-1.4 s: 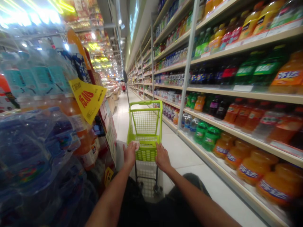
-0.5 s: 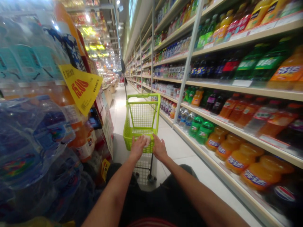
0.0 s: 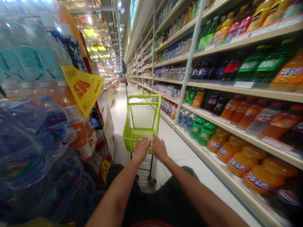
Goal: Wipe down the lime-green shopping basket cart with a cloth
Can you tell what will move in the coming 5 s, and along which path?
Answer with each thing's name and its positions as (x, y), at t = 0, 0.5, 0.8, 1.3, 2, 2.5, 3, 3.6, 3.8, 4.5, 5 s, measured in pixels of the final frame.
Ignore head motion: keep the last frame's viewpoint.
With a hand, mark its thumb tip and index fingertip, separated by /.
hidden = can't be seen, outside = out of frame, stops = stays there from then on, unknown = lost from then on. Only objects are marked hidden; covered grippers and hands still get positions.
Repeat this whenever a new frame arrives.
lime-green shopping basket cart: (142, 133) (142, 133) (142, 133) (142, 132) (142, 132) (141, 129) (141, 124) stops
small white cloth: (149, 141) (141, 140) (136, 139) (133, 137) (133, 138) (137, 136) (137, 131) (129, 128) (133, 129) (134, 141) (131, 147)
right hand: (156, 145)/(153, 134) (154, 147)/(151, 136) (153, 147)/(150, 136) (154, 148)/(150, 137) (152, 148)/(148, 137) (154, 145)/(148, 135) (150, 139)/(148, 130) (149, 137)/(146, 129) (139, 137)/(138, 127) (136, 143)/(133, 136) (134, 150)/(130, 144)

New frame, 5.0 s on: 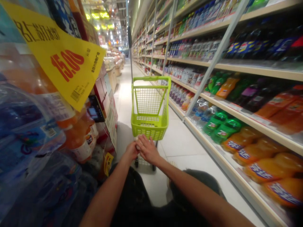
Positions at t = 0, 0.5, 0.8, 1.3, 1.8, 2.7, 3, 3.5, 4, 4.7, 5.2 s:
small white cloth: (138, 146) (137, 137) (137, 131) (136, 123) (140, 131) (149, 128) (153, 126) (154, 133) (161, 135) (155, 132) (150, 135)
right hand: (141, 150)/(136, 142) (138, 145)/(133, 138) (138, 146)/(134, 139) (138, 133)/(132, 129) (143, 139)/(137, 136) (152, 143)/(146, 140) (156, 137)/(148, 132) (158, 142)/(151, 136) (165, 143)/(159, 137) (159, 140)/(153, 134) (152, 143)/(146, 139)

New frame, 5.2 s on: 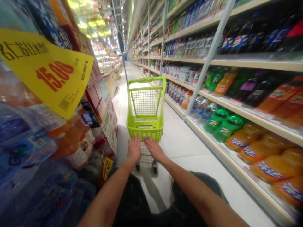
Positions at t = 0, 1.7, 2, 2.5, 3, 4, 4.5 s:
lime-green shopping basket cart: (145, 120) (159, 128) (165, 130) (171, 134) (178, 133) (179, 140) (175, 142)
small white cloth: (146, 138) (174, 144) (177, 149) (202, 156) (224, 154) (216, 143) (195, 139)
left hand: (137, 148)/(139, 137) (158, 154)/(164, 143) (167, 148)/(168, 140) (192, 153)/(183, 149) (174, 141)/(177, 131) (157, 141)/(162, 128) (150, 142)/(153, 129)
right hand: (149, 146)/(142, 142) (178, 145)/(175, 140) (185, 160)/(176, 149) (210, 167)/(199, 156) (231, 162)/(218, 152) (217, 149)/(210, 139) unknown

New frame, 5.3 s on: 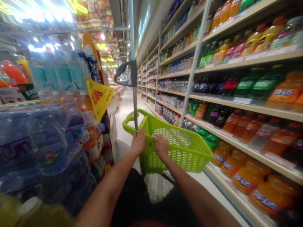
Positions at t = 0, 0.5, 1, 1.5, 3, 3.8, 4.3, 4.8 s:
lime-green shopping basket cart: (165, 145) (165, 145) (166, 145) (168, 145) (162, 142) (162, 140) (160, 140) (163, 143)
small white cloth: (155, 136) (149, 133) (146, 131) (153, 134) (164, 140) (174, 142) (186, 148) (192, 150)
left hand: (143, 142)/(145, 132) (140, 141)/(143, 133) (135, 139)/(138, 132) (137, 137)/(139, 133) (147, 142)/(148, 133) (155, 146)/(159, 139) (154, 148)/(157, 138) (148, 144)/(151, 135)
right hand: (159, 142)/(155, 135) (152, 138)/(149, 131) (150, 137)/(146, 131) (154, 140)/(152, 133) (169, 147)/(163, 140) (179, 152)/(172, 143) (190, 157)/(185, 147) (197, 157)/(193, 149)

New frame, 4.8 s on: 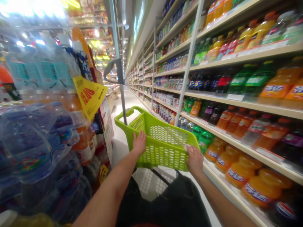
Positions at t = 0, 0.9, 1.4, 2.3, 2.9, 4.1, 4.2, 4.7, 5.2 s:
lime-green shopping basket cart: (157, 141) (157, 141) (159, 141) (163, 144) (162, 144) (163, 148) stops
small white cloth: (187, 148) (175, 141) (159, 137) (147, 132) (136, 124) (127, 113) (128, 121) (126, 103) (126, 112)
left hand: (143, 143)/(146, 134) (137, 140)/(138, 131) (132, 138)/(134, 128) (129, 136)/(130, 124) (126, 135)/(128, 124) (125, 138)/(124, 124) stops
right hand: (191, 154)/(187, 147) (176, 147)/(172, 139) (162, 143)/(157, 136) (149, 136)/(146, 130) (140, 128)/(136, 122) (132, 120)/(124, 118) (133, 127)/(125, 126) (131, 111)/(124, 107) (132, 119)/(124, 115)

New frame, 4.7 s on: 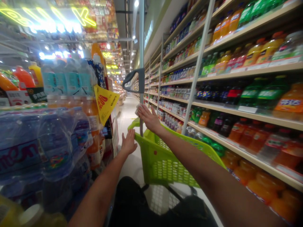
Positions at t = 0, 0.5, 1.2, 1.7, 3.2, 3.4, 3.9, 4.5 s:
small white cloth: (139, 110) (139, 119) (139, 118) (139, 127) (139, 115) (139, 117) (140, 123) (142, 128)
right hand: (144, 118)/(137, 114) (143, 125)/(136, 121) (144, 125)/(137, 121) (144, 132)/(137, 130) (145, 123)/(138, 119) (144, 124)/(138, 120) (144, 131)/(138, 126) (145, 136)/(140, 131)

